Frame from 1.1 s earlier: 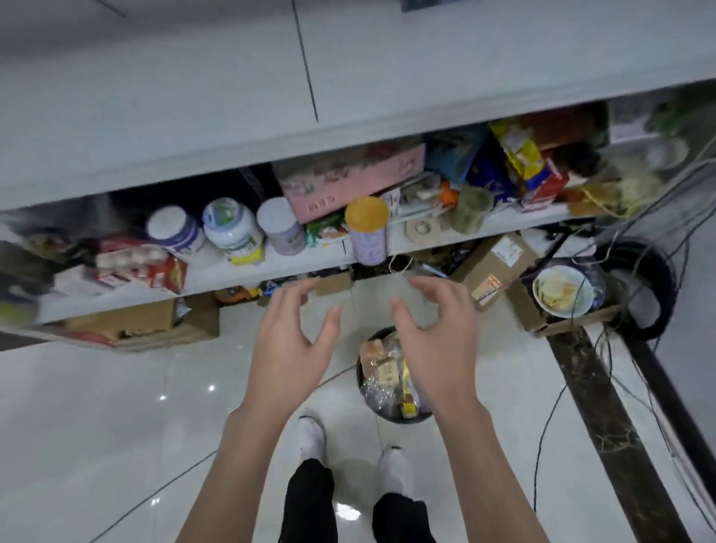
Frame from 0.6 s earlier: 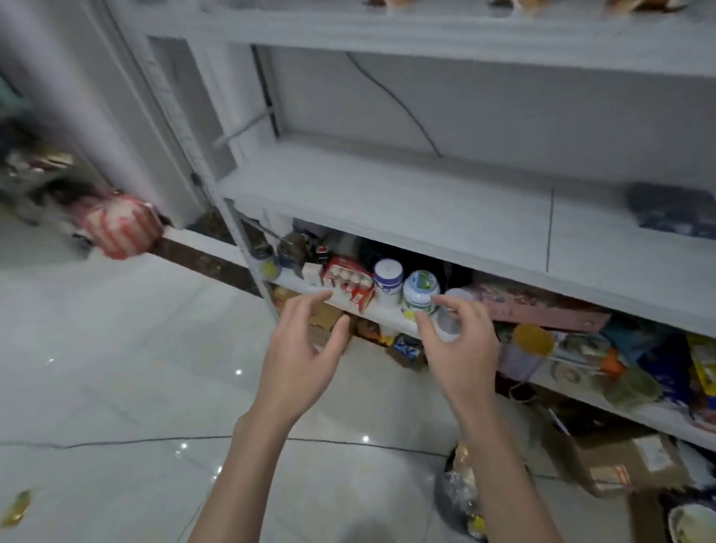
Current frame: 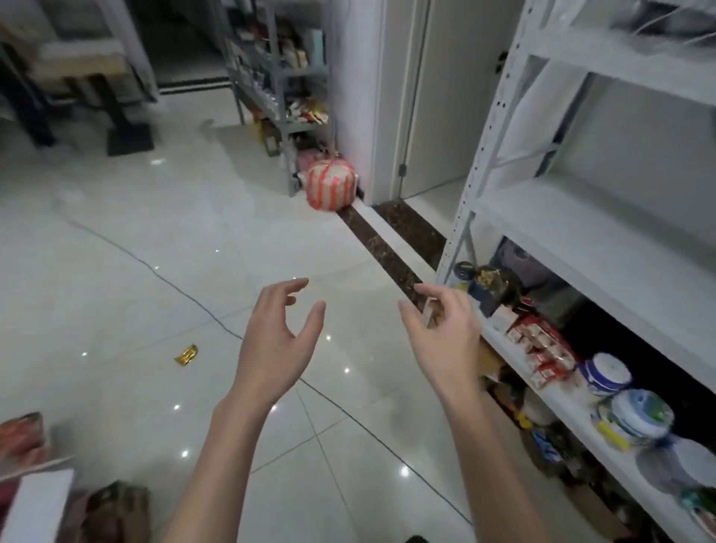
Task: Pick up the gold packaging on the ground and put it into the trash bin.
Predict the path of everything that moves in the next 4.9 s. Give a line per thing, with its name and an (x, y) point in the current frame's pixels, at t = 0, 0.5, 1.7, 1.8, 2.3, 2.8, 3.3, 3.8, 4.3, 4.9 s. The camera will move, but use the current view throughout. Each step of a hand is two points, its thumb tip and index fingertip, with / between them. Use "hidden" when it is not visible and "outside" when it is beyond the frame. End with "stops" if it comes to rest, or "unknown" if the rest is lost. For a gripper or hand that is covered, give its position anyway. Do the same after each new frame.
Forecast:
gold foil wrapper: (186, 355) (186, 355) (186, 355) (186, 355) (188, 353) (195, 358) (179, 351) (133, 280) (71, 182) (176, 166)
left hand: (319, 304)/(309, 279) (162, 259)/(148, 248) (120, 291)/(112, 291) (136, 304)/(128, 305) (182, 346)/(176, 344) (190, 355)/(183, 348) (175, 343)/(174, 342) (124, 268)/(124, 264) (52, 165)/(54, 160) (158, 148)/(159, 143)
right hand: (403, 299)/(413, 286) (229, 235)/(234, 222) (145, 276)/(145, 268) (155, 289)/(155, 282) (191, 329)/(190, 323) (197, 331)/(196, 325) (190, 326)/(189, 321) (144, 260)/(145, 255) (95, 162)/(99, 154) (215, 157)/(224, 146)

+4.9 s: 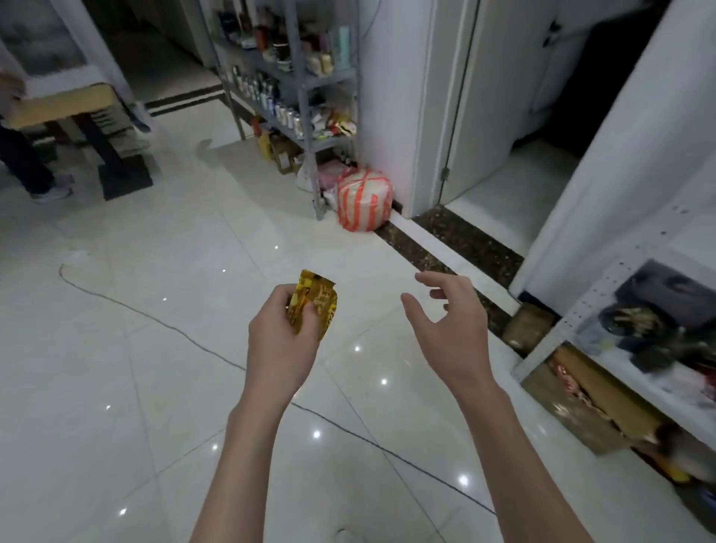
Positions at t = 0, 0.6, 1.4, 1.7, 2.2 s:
gold foil wrapper: (313, 302) outside outside outside outside
left hand: (309, 301)/(316, 296) outside outside outside outside
right hand: (403, 298)/(413, 277) outside unknown

